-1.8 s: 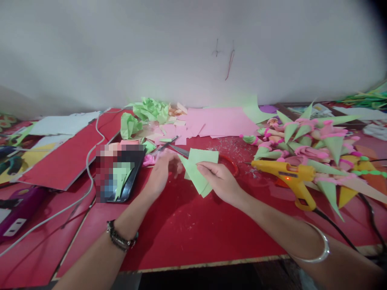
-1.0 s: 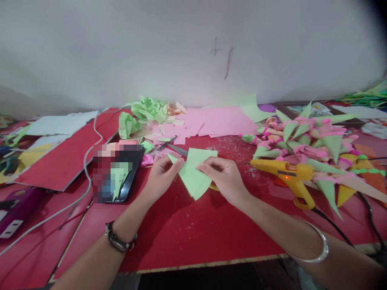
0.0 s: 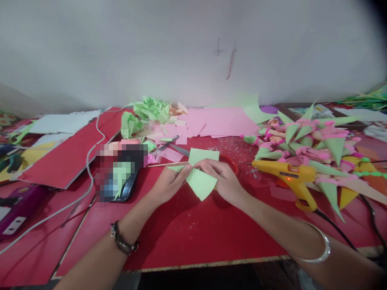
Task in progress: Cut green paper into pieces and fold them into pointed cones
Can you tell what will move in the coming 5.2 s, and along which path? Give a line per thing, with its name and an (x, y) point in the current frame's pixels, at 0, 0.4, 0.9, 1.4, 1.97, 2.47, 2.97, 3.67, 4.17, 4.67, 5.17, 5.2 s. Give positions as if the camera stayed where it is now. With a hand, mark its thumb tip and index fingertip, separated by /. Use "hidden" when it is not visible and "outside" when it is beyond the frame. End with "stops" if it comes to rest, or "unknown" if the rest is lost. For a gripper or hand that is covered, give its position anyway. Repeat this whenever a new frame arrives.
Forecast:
fan-shaped green paper sheet: (204, 156) (205, 158) (205, 158) (205, 158) (201, 163) (201, 154) (194, 149) stops
triangular green paper piece: (198, 182) (195, 184) (196, 180) (196, 180) (170, 154) (168, 153) (169, 152) (160, 139) (146, 106) (169, 115) (173, 112) (173, 112)
scissors with yellow and red handles: (221, 164) (221, 164) (221, 164) (221, 164) (221, 164) (221, 164) (207, 167) (213, 156) (215, 161) (216, 166) (221, 161) (221, 161)
left hand: (191, 166)/(184, 180) (188, 162)/(187, 168) (164, 147)/(169, 163) (197, 173)/(195, 178) (169, 149)/(166, 167) (166, 149)/(166, 166) (166, 148)/(165, 165) (163, 143)/(165, 149) (151, 110)/(161, 120) (179, 117)/(186, 126) (183, 114)/(189, 120) (183, 114)/(189, 121)
right hand: (203, 161)/(196, 171) (193, 173)/(201, 181) (197, 169)/(201, 178) (198, 167)/(205, 180) (200, 163)/(201, 173) (207, 165)/(202, 162) (209, 171)/(212, 164) (200, 167)/(202, 163) unknown

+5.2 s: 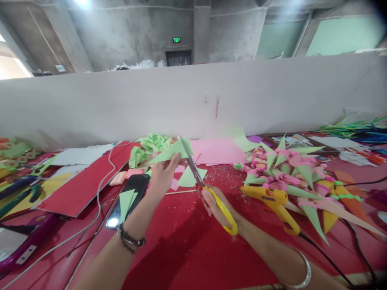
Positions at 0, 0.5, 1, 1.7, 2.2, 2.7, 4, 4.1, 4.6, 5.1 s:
fan-shaped green paper sheet: (190, 177) (190, 177) (190, 177) (190, 177) (190, 177) (190, 177) (185, 163) (183, 161) (161, 187) (163, 235)
triangular green paper piece: (173, 151) (169, 152) (171, 152) (152, 132) (157, 165) (165, 185) stops
scissors with yellow and red handles: (205, 188) (205, 187) (205, 187) (205, 186) (205, 185) (206, 183) hidden hidden (200, 167) (198, 169)
left hand: (180, 153)/(185, 157) (178, 147)/(182, 147) (185, 140)/(192, 142) (157, 131)/(151, 125) (154, 157)/(155, 158) (158, 166)/(158, 165) (184, 165)/(183, 161) (179, 162)/(178, 158) (159, 168)/(151, 174) (158, 201)/(158, 200)
right hand: (200, 190)/(204, 201) (200, 187)/(205, 202) (200, 184)/(205, 203) (201, 180)/(202, 200) stops

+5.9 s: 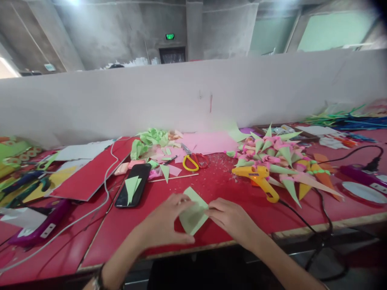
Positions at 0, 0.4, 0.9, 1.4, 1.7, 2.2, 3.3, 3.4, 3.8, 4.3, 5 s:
fan-shaped green paper sheet: (194, 211) (194, 202) stops
left hand: (193, 235)/(198, 203) (195, 222)/(200, 221) (192, 220)/(195, 221) (191, 217)/(190, 227) (191, 216)/(187, 227) (191, 214)/(186, 225) (191, 211)/(183, 222) (190, 211)/(183, 222) (188, 213)/(184, 222) (189, 213)/(185, 222) (192, 214)/(191, 221)
right hand: (209, 213)/(205, 215) (214, 215)/(212, 218) (214, 214)/(212, 214) (215, 212)/(215, 218) (214, 211)/(215, 215) (217, 209)/(215, 212) (211, 209)/(213, 214) (210, 208)/(213, 214) (211, 208)/(214, 213) (219, 209)/(216, 211) (217, 209)/(216, 213)

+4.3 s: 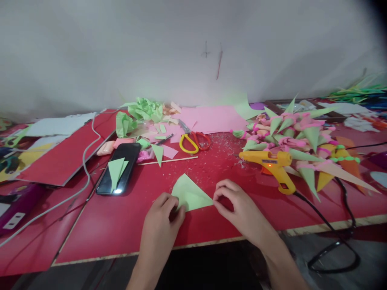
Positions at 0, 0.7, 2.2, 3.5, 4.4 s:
left hand: (183, 205)/(178, 215) (187, 207)/(185, 213) (137, 154)/(121, 142) (184, 201)/(180, 212) (175, 204)/(187, 189)
right hand: (219, 201)/(217, 204) (217, 201)/(216, 206) (223, 204)/(201, 195) (214, 200)/(215, 206) (214, 199)/(214, 204)

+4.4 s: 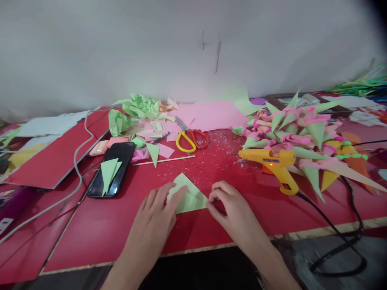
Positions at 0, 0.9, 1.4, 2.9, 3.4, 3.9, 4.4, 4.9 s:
fan-shaped green paper sheet: (187, 195) (186, 197) (186, 198) (184, 198) (184, 198) (190, 192) (206, 195) (216, 218)
left hand: (169, 207)/(182, 191) (178, 208)/(171, 220) (174, 206)/(171, 217) (154, 231)/(183, 218) (146, 237)/(169, 220) (174, 215)/(182, 201) (190, 222)/(194, 202) (203, 247)/(200, 221)
right hand: (212, 202)/(211, 206) (210, 205)/(211, 211) (209, 202)/(212, 211) (219, 223)/(198, 214) (222, 224)/(204, 212) (216, 228)/(200, 212) (211, 227)/(205, 208) (222, 247)/(209, 227)

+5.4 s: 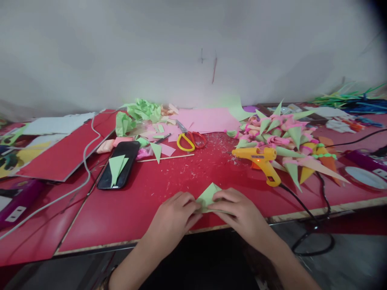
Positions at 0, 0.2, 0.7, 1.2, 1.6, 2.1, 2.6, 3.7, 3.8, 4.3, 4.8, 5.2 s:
fan-shaped green paper sheet: (209, 197) (206, 197) (209, 197) (209, 198) (213, 196) (212, 196) (212, 197) (207, 189) (205, 187) (201, 182) (198, 181) (197, 181)
yellow hot glue gun: (260, 156) (260, 156) (260, 156) (260, 156) (260, 156) (260, 156) (260, 156) (260, 156) (260, 156) (266, 148) (227, 171) (222, 176)
left hand: (199, 216)/(201, 211) (195, 209)/(193, 212) (193, 202)/(186, 208) (190, 203)/(191, 203) (194, 204)/(203, 202) (192, 203)/(203, 201) (190, 205)/(205, 198) (201, 240)/(207, 201) (201, 235)/(206, 199) (199, 228)/(203, 192) stops
right hand: (214, 210)/(206, 211) (211, 205)/(211, 210) (210, 196)/(218, 206) (213, 194)/(214, 195) (222, 201)/(211, 192) (226, 221)/(217, 207) (246, 208)/(237, 200) (254, 189)/(250, 184) (270, 183)/(272, 180) (269, 164)/(272, 152) (234, 184)/(240, 169) (234, 184)/(234, 171)

